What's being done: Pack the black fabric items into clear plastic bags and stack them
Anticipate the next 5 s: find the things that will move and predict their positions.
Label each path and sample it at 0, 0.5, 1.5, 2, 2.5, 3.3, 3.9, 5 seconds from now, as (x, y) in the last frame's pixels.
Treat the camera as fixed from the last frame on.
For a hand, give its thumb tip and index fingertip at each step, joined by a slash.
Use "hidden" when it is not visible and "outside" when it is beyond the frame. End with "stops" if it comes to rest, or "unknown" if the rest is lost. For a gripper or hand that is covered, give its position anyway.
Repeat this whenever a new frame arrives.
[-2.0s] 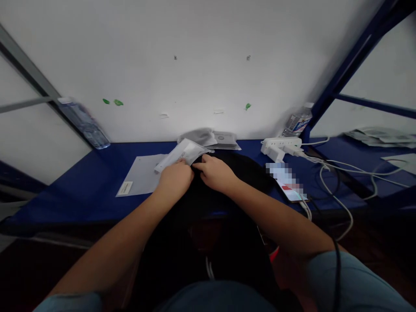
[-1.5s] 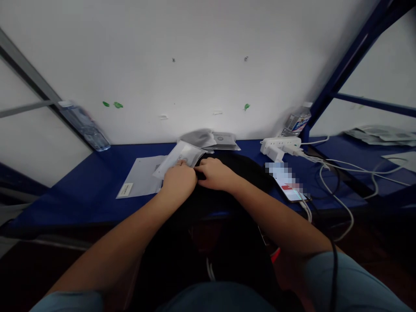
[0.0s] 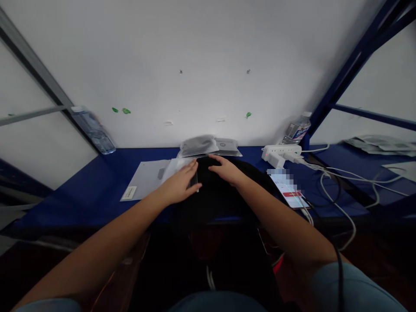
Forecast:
translucent plastic zip bag: (182, 170) (182, 173) (184, 169) (187, 168) (188, 167) (191, 167) (188, 168) (193, 173)
left hand: (199, 180)/(200, 162) (194, 167)/(197, 169) (199, 166)/(195, 158) (200, 164)/(199, 159) (205, 161)/(206, 162) (195, 188)/(202, 166) (196, 181)/(201, 167) (201, 164)/(201, 155)
right hand: (209, 168)/(207, 156) (212, 167)/(205, 162) (203, 172)/(200, 156) (205, 168)/(205, 159) (206, 174)/(199, 169) (205, 171)/(209, 169) (204, 178)/(206, 173) (211, 168)/(210, 161)

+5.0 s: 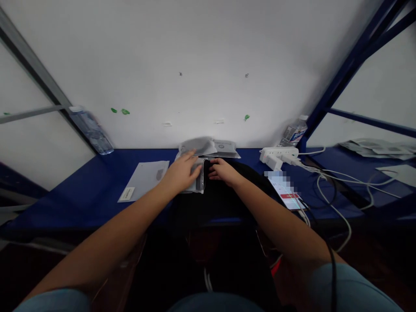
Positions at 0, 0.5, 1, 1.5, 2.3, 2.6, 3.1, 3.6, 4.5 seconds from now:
translucent plastic zip bag: (191, 174) (191, 173) (189, 174) (189, 173) (182, 169) stops
black fabric item: (206, 172) (207, 171) (206, 174) (204, 173) (197, 166) (195, 163) stops
left hand: (200, 165)/(199, 157) (207, 165)/(206, 166) (210, 161)/(210, 163) (193, 191)/(201, 171) (192, 184)/(201, 170) (190, 180)/(197, 166) (191, 183)/(200, 169) (188, 181)/(197, 166) (188, 180)/(193, 178)
right hand: (210, 170)/(208, 163) (208, 174)/(201, 166) (206, 174)/(202, 170) (202, 174)/(205, 171) (196, 180)/(195, 179) (198, 176)/(194, 174) (192, 182)/(191, 184) (190, 180)/(191, 183) (193, 178)/(193, 179)

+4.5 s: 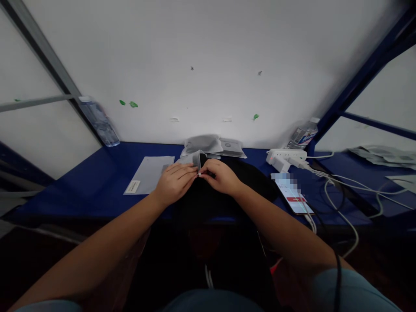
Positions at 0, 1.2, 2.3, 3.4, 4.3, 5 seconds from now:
translucent plastic zip bag: (188, 163) (187, 164) (191, 164) (196, 172) (207, 173) (204, 172)
black fabric item: (202, 160) (201, 162) (202, 162) (208, 177) (219, 177) (219, 177)
left hand: (194, 177)/(200, 175) (192, 177)/(198, 178) (191, 175)/(194, 178) (192, 181)/(192, 186) (203, 188)/(213, 172) (199, 184)/(215, 175)
right hand: (200, 175)/(200, 177) (198, 177)/(196, 178) (197, 174)/(195, 174) (217, 174)/(209, 160) (232, 178)/(228, 172) (228, 171)/(228, 174)

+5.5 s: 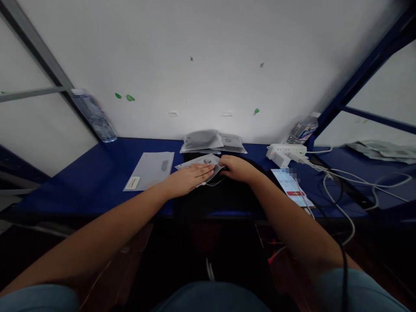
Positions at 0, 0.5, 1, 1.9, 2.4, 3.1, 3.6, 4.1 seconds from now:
translucent plastic zip bag: (203, 166) (203, 164) (200, 164) (199, 163) (201, 161) (202, 161) (199, 157) (197, 157)
black fabric item: (216, 174) (216, 171) (210, 173) hidden hidden hidden hidden (208, 164)
left hand: (199, 180)/(216, 173) (203, 177)/(214, 164) (203, 175)/(213, 164) (201, 174)/(214, 162) (200, 172)/(211, 160) (198, 169)/(210, 160) (201, 167)/(203, 163) (200, 167)/(203, 168)
right hand: (221, 172)/(221, 172) (221, 167)/(216, 157) (210, 182)/(206, 159) (204, 174)/(203, 178) (203, 173)/(204, 173) (204, 171)/(205, 168) (209, 165)/(207, 162) (206, 169)/(204, 160)

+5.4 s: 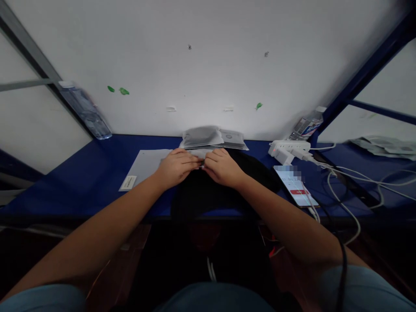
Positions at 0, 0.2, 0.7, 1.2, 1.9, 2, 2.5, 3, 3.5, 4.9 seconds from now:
left hand: (195, 166)/(202, 168) (193, 165)/(200, 166) (197, 165)/(205, 159) (196, 161)/(206, 153) (198, 163)/(205, 156) (198, 164)/(204, 158) (194, 164)/(205, 157) (195, 163)/(204, 156) (201, 159)/(209, 155) (203, 159)/(209, 157)
right hand: (203, 167)/(203, 168) (202, 166)/(204, 167) (203, 167)/(201, 169) (209, 160)/(203, 151) (204, 164)/(205, 165) (204, 164)/(205, 166) (203, 163)/(204, 165) (206, 162)/(205, 164) (209, 159)/(206, 159) (208, 160)/(206, 159)

